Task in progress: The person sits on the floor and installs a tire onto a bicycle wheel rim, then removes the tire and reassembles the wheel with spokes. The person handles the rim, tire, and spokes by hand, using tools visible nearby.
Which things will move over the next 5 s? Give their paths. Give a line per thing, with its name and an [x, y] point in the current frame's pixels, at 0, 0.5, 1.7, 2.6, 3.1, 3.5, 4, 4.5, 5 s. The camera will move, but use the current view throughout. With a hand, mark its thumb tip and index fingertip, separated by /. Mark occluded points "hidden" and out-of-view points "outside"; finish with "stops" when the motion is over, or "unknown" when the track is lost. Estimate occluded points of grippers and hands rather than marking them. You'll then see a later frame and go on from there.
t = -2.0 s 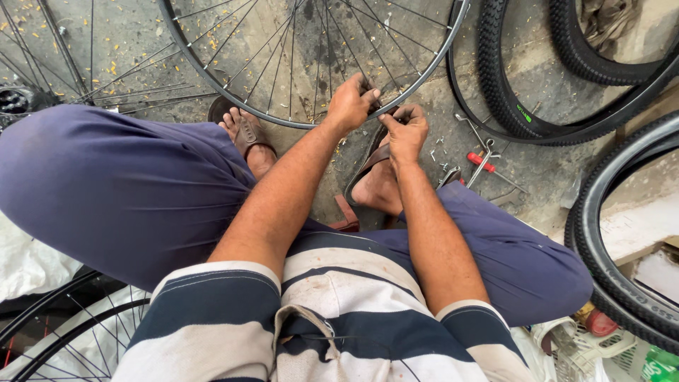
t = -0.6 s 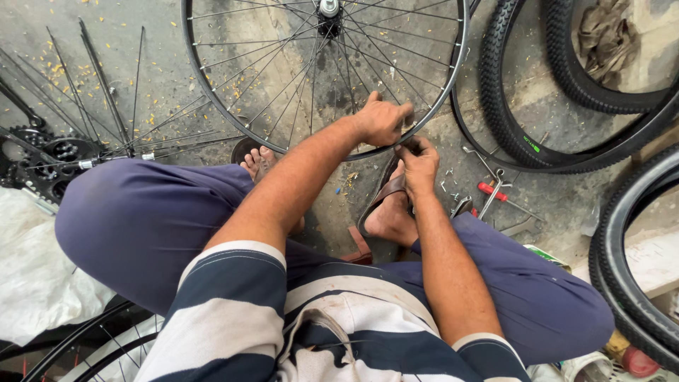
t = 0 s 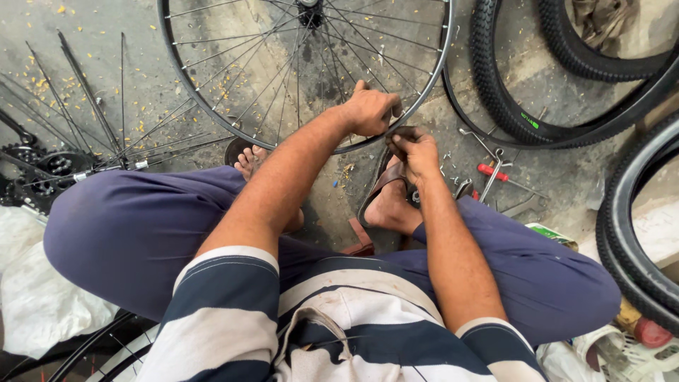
spoked bicycle wheel: [308, 34] [306, 35] [312, 40] [313, 75] [312, 79] [292, 67] [293, 46] [295, 29] [305, 27]
left hand: [383, 121]/[394, 114] [382, 121]/[393, 115] [354, 113]/[344, 112] [386, 116]/[378, 108] [384, 117]/[376, 111] [380, 126]/[366, 113] [377, 125]/[365, 107] stops
right hand: [395, 136]/[395, 132] [388, 133]/[388, 131] [391, 122]/[393, 118] [385, 132]/[400, 131] [382, 132]/[395, 131] [372, 139]/[382, 134] [426, 142]/[429, 137] [458, 123]/[466, 122] [548, 164]/[583, 138]

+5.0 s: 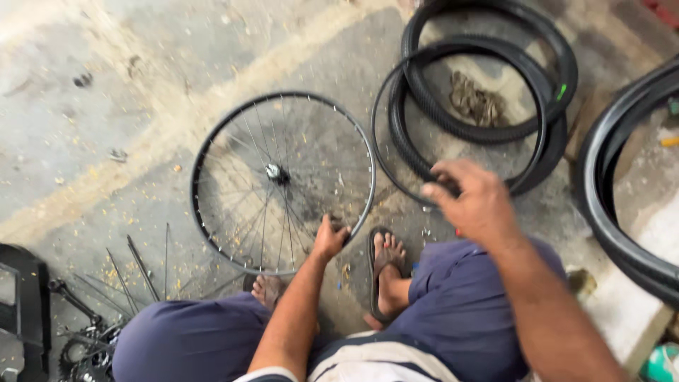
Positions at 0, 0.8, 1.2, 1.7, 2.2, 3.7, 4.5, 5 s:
spoked bicycle wheel: [282, 180] [287, 184] [281, 166] [199, 128] [199, 152] outside outside outside
left hand: [354, 225]/[339, 215] [355, 226]/[336, 221] [348, 217]/[340, 224] [180, 164]/[156, 173] [122, 187]/[97, 207] outside outside outside
right hand: [425, 189]/[436, 168] [374, 162]/[379, 145] [377, 158]/[380, 140] [386, 162]/[390, 141] [372, 162]/[378, 141] [289, 171]/[288, 148] [312, 178]/[309, 151] unknown

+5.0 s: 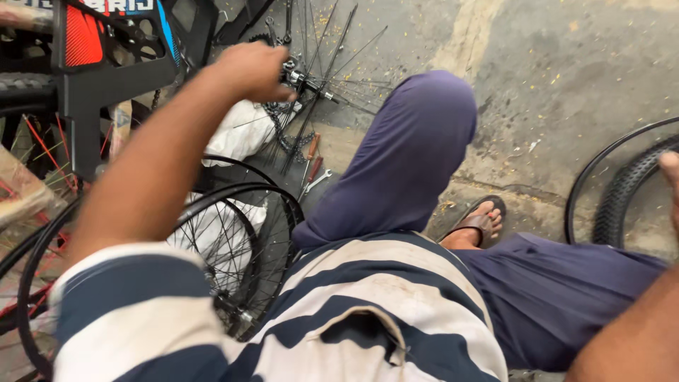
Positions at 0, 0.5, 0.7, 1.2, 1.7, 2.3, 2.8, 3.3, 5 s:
wheel hub with loose spokes: [312, 87] [312, 87] [312, 87] [327, 76] [332, 73] [343, 56] outside outside outside
left hand: [291, 101]/[277, 61] [323, 123]/[293, 103] [300, 115]/[288, 102] [312, 130]/[290, 114] [309, 126]/[291, 110] [300, 98]/[291, 87] outside outside outside

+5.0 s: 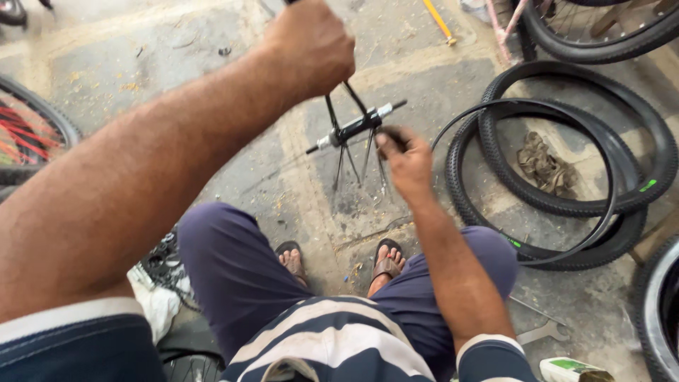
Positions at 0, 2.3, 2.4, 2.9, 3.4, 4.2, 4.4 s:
wheel hub with loose spokes: [355, 127] hidden [367, 146] [370, 152] [328, 168] [328, 181] [333, 173]
right hand: [380, 136]/[380, 131] [369, 187]/[391, 118] [367, 194]/[378, 123] [350, 221]/[336, 200] [355, 206]/[365, 205] [343, 253]/[349, 244] [336, 226]/[349, 222]

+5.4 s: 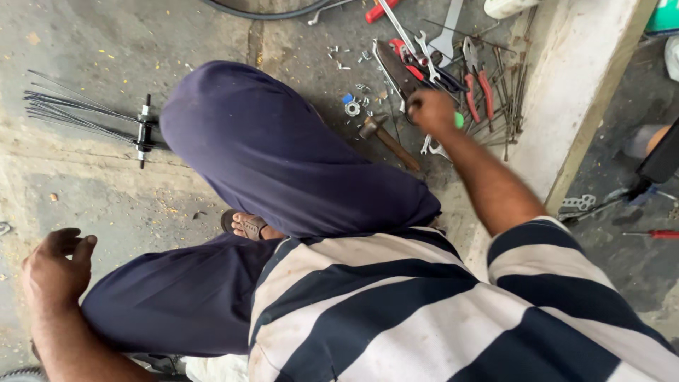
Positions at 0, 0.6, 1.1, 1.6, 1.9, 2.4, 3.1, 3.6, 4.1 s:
small bunch of loose spokes: [472, 38] [472, 38] [472, 38] [472, 38] [462, 35] outside [235, 93] [186, 43] [161, 47]
left hand: [89, 241]/[74, 242] [94, 209]/[76, 207] [98, 204]/[77, 204] [103, 218]/[83, 219] [104, 217]/[86, 216] [81, 173]/[70, 172] [57, 89]/[88, 74] [209, 17]/[241, 4] [216, 39]/[255, 15]
right hand: [410, 105]/[410, 99] [378, 131]/[401, 116] [449, 78]/[449, 73] [449, 62]/[455, 49] [449, 38]/[459, 29] outside [317, 74]/[293, 51] [297, 120]/[288, 109] [353, 98]/[306, 63]

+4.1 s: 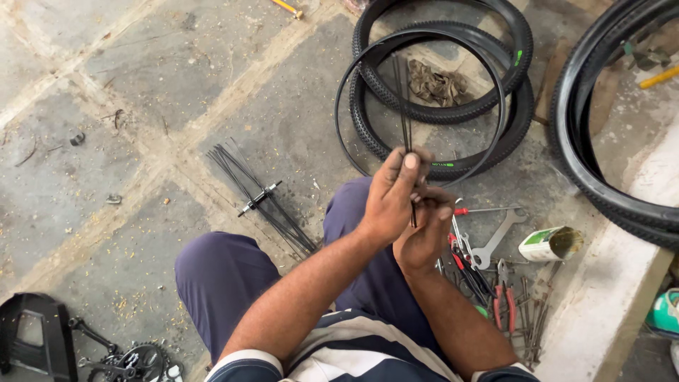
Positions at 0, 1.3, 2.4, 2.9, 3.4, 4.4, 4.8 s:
bare black wheel rim: [420, 109] [420, 109] [420, 109] [420, 109] [408, 109] [310, 121] [291, 130]
small bunch of loose spokes: [407, 143] [639, 347] hidden hidden hidden hidden hidden
left hand: [412, 154]/[428, 156] [281, 183]/[278, 179] [284, 194]/[279, 190] [281, 231]/[276, 224] [278, 230]/[273, 224] [306, 213]/[299, 203] [339, 194]/[335, 189]
right hand: [444, 213]/[424, 190] [621, 364]/[622, 366] [496, 282]/[505, 275] [431, 192]/[441, 189] [453, 162]/[452, 165] [328, 96]/[333, 100] [330, 138]/[322, 141]

